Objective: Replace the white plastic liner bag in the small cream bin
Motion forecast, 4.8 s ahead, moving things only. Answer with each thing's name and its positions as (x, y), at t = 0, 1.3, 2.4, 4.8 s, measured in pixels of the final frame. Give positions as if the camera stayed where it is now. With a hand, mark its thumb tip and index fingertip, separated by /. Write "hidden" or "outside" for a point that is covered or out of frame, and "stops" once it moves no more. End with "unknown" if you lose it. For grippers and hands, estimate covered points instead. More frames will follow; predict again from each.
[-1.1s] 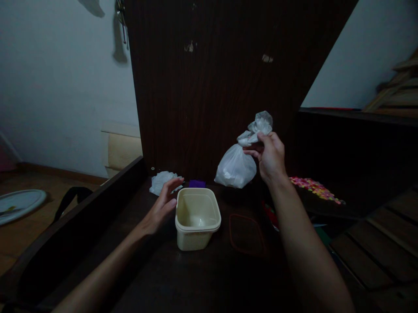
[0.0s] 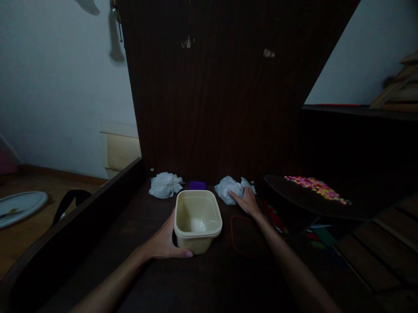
empty white plastic liner bag: (166, 185) (166, 185) (163, 183) (195, 175)
left hand: (190, 256)/(186, 205) (189, 259)/(185, 201) (160, 193)/(160, 197) (151, 133)/(164, 145)
right hand: (230, 192)/(239, 188) (217, 195)/(220, 183) (206, 200)/(201, 193) (222, 171)/(222, 172)

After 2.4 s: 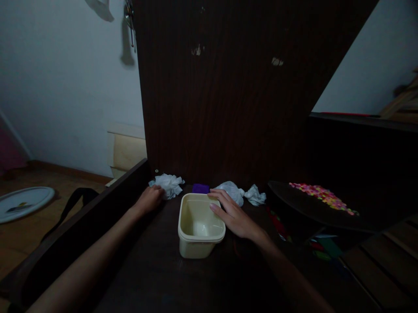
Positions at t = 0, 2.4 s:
empty white plastic liner bag: (167, 185) (200, 179)
left hand: (164, 195)/(164, 199) (158, 136)/(170, 148)
right hand: (211, 205)/(205, 197) (226, 176)/(227, 177)

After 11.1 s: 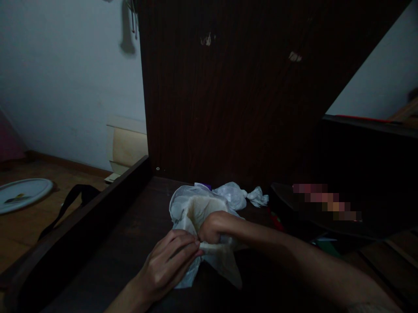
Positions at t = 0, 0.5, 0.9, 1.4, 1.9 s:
empty white plastic liner bag: (201, 237) (204, 239) (204, 234) (203, 224) (206, 226)
left hand: (195, 254)/(202, 248) (192, 247)/(191, 231) (189, 252)/(198, 243) (219, 254)/(226, 247) (205, 254)/(213, 267)

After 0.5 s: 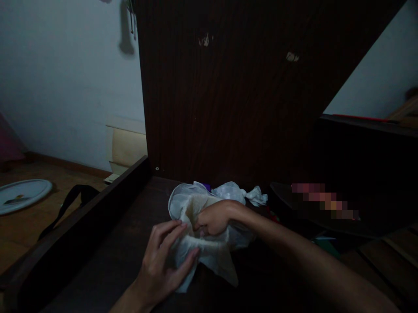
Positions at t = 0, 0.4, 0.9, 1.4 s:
empty white plastic liner bag: (202, 237) (202, 233) (202, 223) (204, 224)
left hand: (191, 246)/(190, 230) (188, 251)/(196, 242) (217, 252)/(225, 246) (204, 252)/(212, 265)

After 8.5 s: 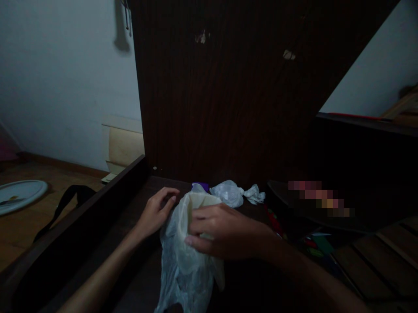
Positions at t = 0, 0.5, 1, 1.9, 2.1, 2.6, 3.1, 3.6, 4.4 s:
empty white plastic liner bag: (188, 245) (194, 246) (194, 243) stops
left hand: (177, 197)/(180, 195) (198, 243)/(192, 241) (201, 249)/(200, 234) (189, 190)/(191, 192) (190, 199)/(191, 192) (192, 244)/(202, 237) (181, 223)/(190, 201) (193, 192)/(192, 195) (195, 206)/(195, 193)
right hand: (190, 240)/(198, 242) (200, 239)/(199, 236) (188, 221)/(188, 219) (218, 197)/(213, 201) (226, 211)/(224, 200) (222, 242)/(225, 237) (235, 217)/(230, 212) (209, 194)/(205, 196) (238, 198)/(227, 192)

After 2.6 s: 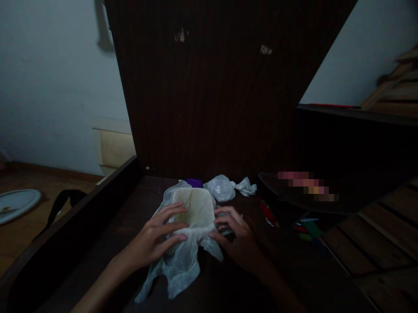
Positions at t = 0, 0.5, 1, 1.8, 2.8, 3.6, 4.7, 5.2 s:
brown bin rim ring: hidden hidden hidden hidden (243, 237) (240, 208) (192, 208) (192, 210)
left hand: (182, 236)/(191, 229) (170, 216)/(178, 196) (182, 188)/(182, 191) (184, 200)/(185, 188) (185, 233)/(184, 200) (182, 226)/(176, 190) (180, 224)/(180, 192) (181, 226)/(180, 195)
right hand: (211, 232)/(213, 227) (223, 208)/(218, 203) (199, 189)/(195, 191) (227, 191)/(217, 186) (246, 258)/(246, 214) (244, 236)/(239, 188) (205, 233)/(202, 184) (204, 235)/(202, 185)

